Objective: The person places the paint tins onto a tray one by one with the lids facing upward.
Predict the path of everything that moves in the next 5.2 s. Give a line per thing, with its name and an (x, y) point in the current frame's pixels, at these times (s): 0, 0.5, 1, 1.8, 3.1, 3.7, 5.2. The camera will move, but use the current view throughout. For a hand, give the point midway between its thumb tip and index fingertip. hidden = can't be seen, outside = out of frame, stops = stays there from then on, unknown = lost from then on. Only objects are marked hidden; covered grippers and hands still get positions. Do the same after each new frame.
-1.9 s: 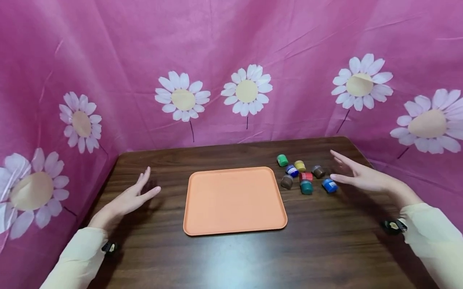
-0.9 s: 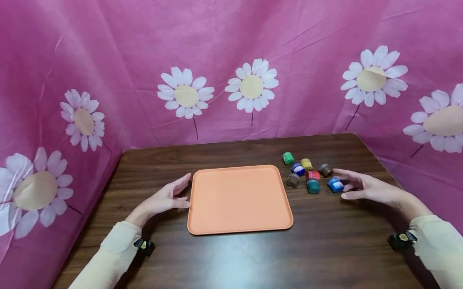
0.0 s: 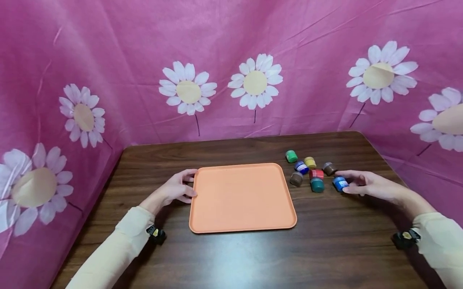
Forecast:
blue paint tin: (340, 184) (339, 183) (338, 181) (329, 170) (274, 163) (252, 164) (210, 171)
right hand: (347, 182) (347, 184) (345, 181) (336, 171) (279, 166) (255, 165) (212, 174)

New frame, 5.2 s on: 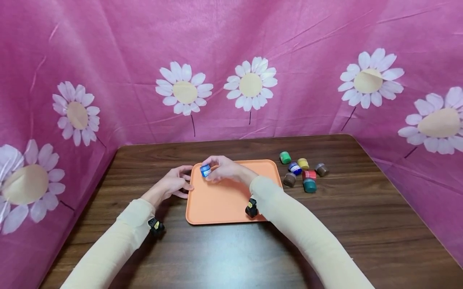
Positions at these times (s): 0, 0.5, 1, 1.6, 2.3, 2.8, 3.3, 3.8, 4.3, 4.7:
right hand: (207, 174) (205, 171) (201, 172) (201, 172) (200, 170) (201, 170) (206, 167) (220, 160) (253, 148) (274, 141)

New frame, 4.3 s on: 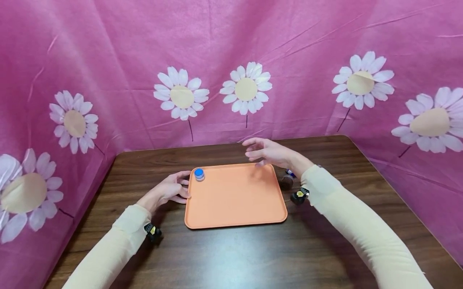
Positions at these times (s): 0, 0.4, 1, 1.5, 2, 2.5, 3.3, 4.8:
light green paint tin: (282, 160) (282, 160) (282, 160) (282, 160) (280, 160) (279, 161) (278, 160) (256, 155)
right hand: (249, 150) (270, 143) (283, 150) (283, 152) (281, 158) (281, 160) (280, 160) (257, 154)

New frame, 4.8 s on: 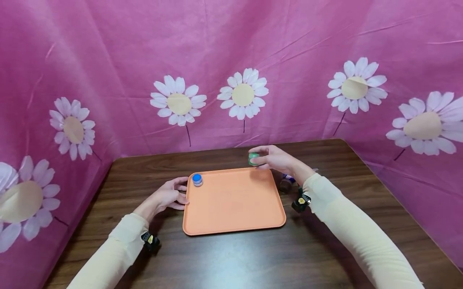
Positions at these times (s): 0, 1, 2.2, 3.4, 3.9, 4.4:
light green paint tin: (254, 159) (232, 172) (202, 212) (196, 213) stops
right hand: (255, 158) (233, 174) (203, 217) (199, 216) (200, 215) (219, 197)

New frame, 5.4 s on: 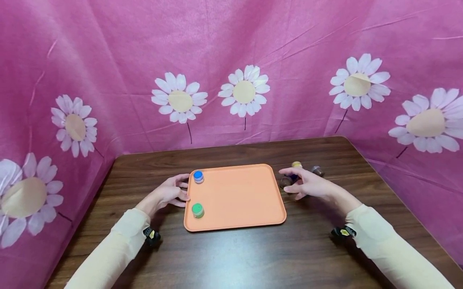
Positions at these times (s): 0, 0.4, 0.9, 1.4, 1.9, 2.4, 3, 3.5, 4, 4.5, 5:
brown paint tin: (287, 182) (284, 182) (283, 182) (283, 182) (282, 181) (282, 182) (281, 181) (278, 177) (265, 176) (243, 186) (223, 194)
right hand: (288, 183) (285, 186) (284, 185) (283, 185) (282, 182) (282, 182) (282, 182) (278, 175) (267, 176) (244, 186) (221, 196)

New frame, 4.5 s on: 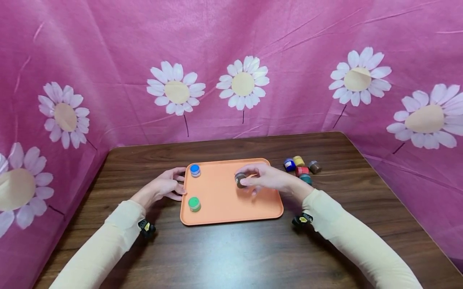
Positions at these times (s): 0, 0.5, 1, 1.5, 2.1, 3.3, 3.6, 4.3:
brown paint tin: (241, 181) (221, 189) (217, 193) (214, 196) (212, 197) (214, 199) stops
right hand: (243, 181) (219, 191) (215, 199) (213, 204) stops

